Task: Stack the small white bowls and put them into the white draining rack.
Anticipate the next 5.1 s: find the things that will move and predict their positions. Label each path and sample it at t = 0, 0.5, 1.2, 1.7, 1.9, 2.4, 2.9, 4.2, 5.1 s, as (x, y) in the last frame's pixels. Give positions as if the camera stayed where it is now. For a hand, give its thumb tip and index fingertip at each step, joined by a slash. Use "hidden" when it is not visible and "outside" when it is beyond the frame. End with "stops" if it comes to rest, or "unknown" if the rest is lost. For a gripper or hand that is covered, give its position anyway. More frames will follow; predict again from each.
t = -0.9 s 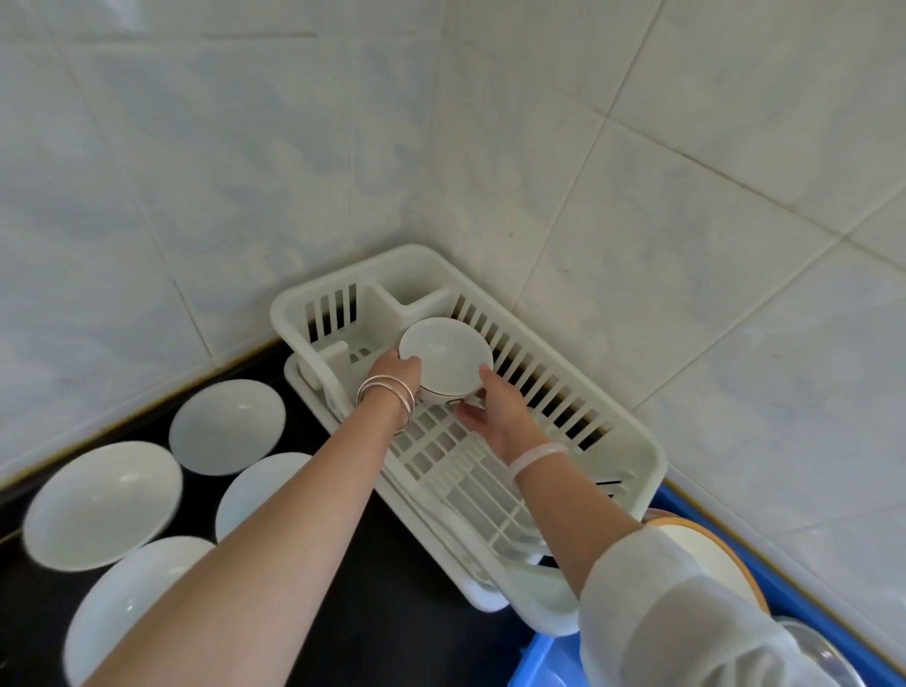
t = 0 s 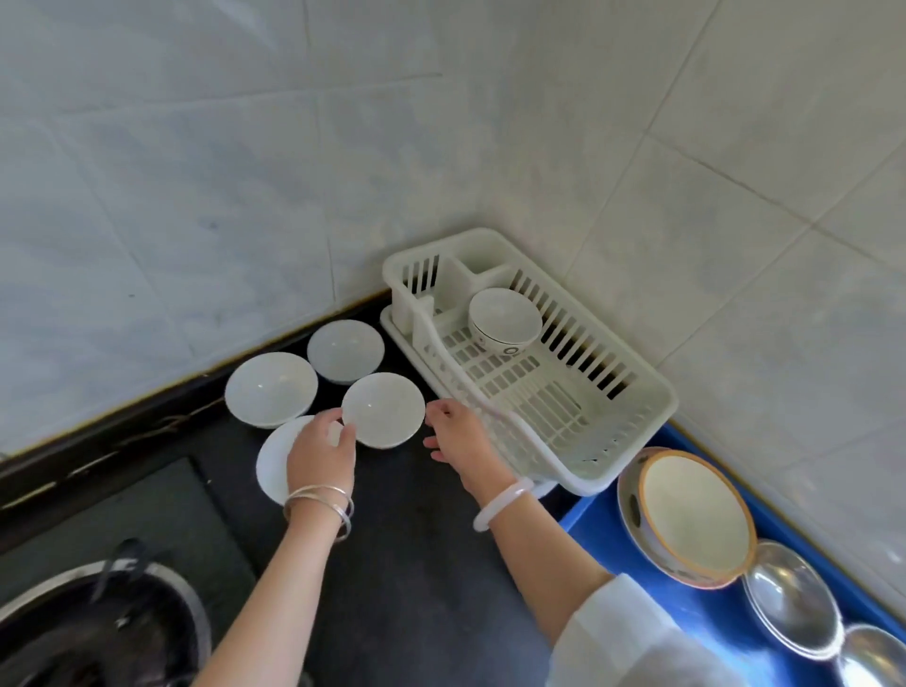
small white bowl: (384, 409) (382, 410) (311, 447) (303, 457) (309, 459) (444, 358) (567, 360) (579, 385) (581, 385)
small white bowl: (290, 459) (308, 462) (313, 487) (308, 491) (314, 492) (442, 393) (559, 390) (571, 410) (566, 404)
left hand: (346, 422)/(339, 407) (278, 495)/(259, 464) (255, 467)/(273, 459) (272, 478)/(264, 458) (277, 477)/(267, 455) (412, 366)/(405, 343) (535, 364)/(539, 344) (545, 371)/(555, 374) (274, 427)/(240, 423)
right hand: (431, 407)/(424, 406) (410, 433)/(409, 425) (357, 444)/(355, 440) (342, 459)/(345, 437) (344, 464)/(341, 432) (483, 374)/(478, 346) (603, 350)/(591, 366) (611, 373)/(612, 370) (377, 392)/(386, 385)

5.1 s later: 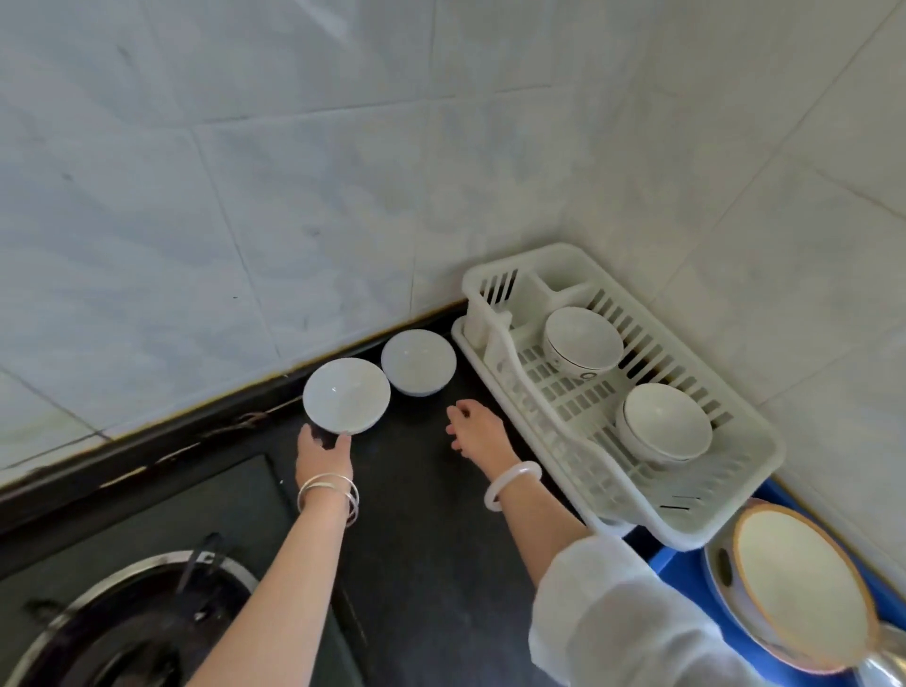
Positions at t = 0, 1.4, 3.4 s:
small white bowl: (345, 395) (350, 417) (576, 424)
small bluish-white bowl: (419, 363) (347, 389) (580, 401)
left hand: (348, 434)/(314, 426) (315, 405)/(313, 408) (548, 382)/(545, 379)
right hand: (450, 407)/(457, 400) (382, 384)/(386, 393) (612, 429)/(610, 431)

